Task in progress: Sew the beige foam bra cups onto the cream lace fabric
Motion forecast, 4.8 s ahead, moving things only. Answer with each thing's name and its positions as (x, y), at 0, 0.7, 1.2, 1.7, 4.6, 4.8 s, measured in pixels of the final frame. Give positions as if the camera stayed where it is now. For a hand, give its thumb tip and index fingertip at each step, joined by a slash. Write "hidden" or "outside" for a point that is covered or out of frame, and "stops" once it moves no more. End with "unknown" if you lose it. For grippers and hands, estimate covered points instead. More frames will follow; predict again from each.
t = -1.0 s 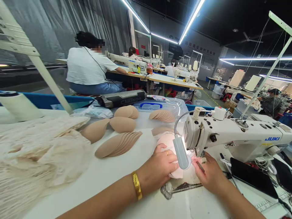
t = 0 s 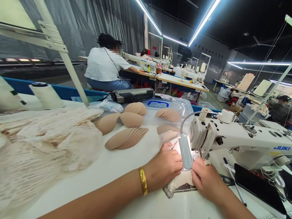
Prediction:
left hand: (179, 169)/(177, 174) (175, 171)/(177, 176) (179, 169)/(187, 171) (180, 165)/(181, 167) unknown

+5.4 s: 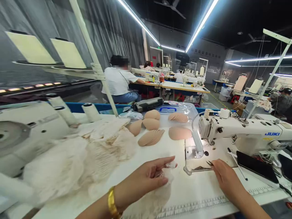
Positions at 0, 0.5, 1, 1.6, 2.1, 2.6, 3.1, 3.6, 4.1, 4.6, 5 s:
cream lace fabric piece: (155, 192) (162, 196) (175, 170) (179, 183) (173, 184) (177, 186) (174, 195) (172, 160) (175, 155) (176, 153) (177, 151)
beige foam bra cup: hidden hidden hidden hidden hidden (169, 164) (170, 190) (174, 164) (180, 162) (181, 159) (182, 158)
black thread snips: (213, 164) (178, 174) (213, 150) stops
left hand: (171, 180)/(176, 158) (174, 191)/(182, 160) (164, 163)/(180, 154) (183, 163)/(171, 173) (156, 134)/(153, 135) (172, 153)/(170, 155) (185, 187)/(188, 177) (171, 173)/(168, 179) (184, 165)/(185, 173) (187, 161)/(188, 167) (188, 161)/(192, 164)
right hand: (215, 166)/(210, 169) (185, 173)/(185, 182) (210, 173)/(206, 164) (196, 165)/(196, 173) (187, 159)/(190, 167) (193, 153)/(189, 162) (188, 176)/(186, 179) (188, 167)/(185, 172) (202, 163)/(196, 164) (200, 166)/(194, 168) (202, 164)/(195, 165)

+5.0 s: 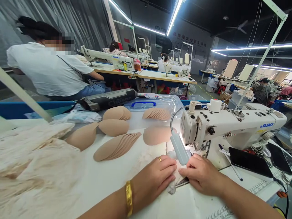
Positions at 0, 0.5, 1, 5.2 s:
cream lace fabric piece: (155, 163) (152, 163) (156, 161) (175, 191)
beige foam bra cup: (163, 170) (163, 172) (166, 169) (179, 177)
right hand: (191, 174)/(181, 177) (191, 175)/(182, 179) (190, 175)/(183, 179) (194, 165)/(188, 174)

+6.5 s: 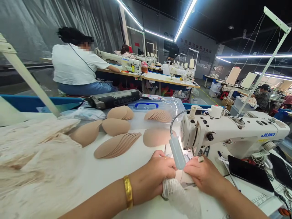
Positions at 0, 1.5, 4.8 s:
cream lace fabric piece: (180, 192) (180, 175) (174, 169)
beige foam bra cup: (178, 176) (177, 169) (169, 157)
left hand: (164, 182)/(163, 188) (172, 177)/(178, 179) (172, 168)/(178, 172)
right hand: (192, 170)/(185, 177) (198, 167)/(189, 167) (193, 171)/(189, 176)

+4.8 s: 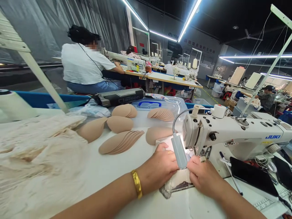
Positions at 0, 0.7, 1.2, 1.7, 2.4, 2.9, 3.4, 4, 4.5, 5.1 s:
cream lace fabric piece: (176, 167) (168, 150) stops
cream lace fabric piece: hidden hidden outside outside (149, 200) (146, 213) (153, 171) (152, 163) (149, 164) (155, 160)
beige foam bra cup: hidden hidden hidden hidden hidden (139, 211) (153, 174) (163, 173) (163, 173) (167, 170)
left hand: (173, 167)/(180, 171) outside outside (132, 202)/(125, 211) unknown
right hand: (194, 171)/(190, 176) (203, 164)/(201, 162) outside/(158, 193) (164, 192)/(165, 202) (171, 168)/(172, 177) (165, 193)/(168, 195) (180, 181)/(166, 186) (188, 175)/(181, 182) (190, 176)/(182, 183) (191, 174)/(187, 182)

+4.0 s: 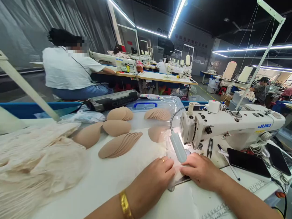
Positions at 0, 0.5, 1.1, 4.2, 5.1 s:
cream lace fabric piece: (153, 161) (149, 162) (156, 158) (140, 212) (147, 203)
beige foam bra cup: (164, 169) (164, 169) (168, 166) outside (170, 208)
left hand: (162, 173)/(168, 183) (172, 173)/(174, 179) (177, 166)/(178, 171) (162, 217)/(166, 200) (155, 192)/(166, 183)
right hand: (189, 169)/(182, 176) (190, 169)/(183, 176) (191, 167)/(188, 175) outside/(169, 189) (179, 208)/(183, 170)

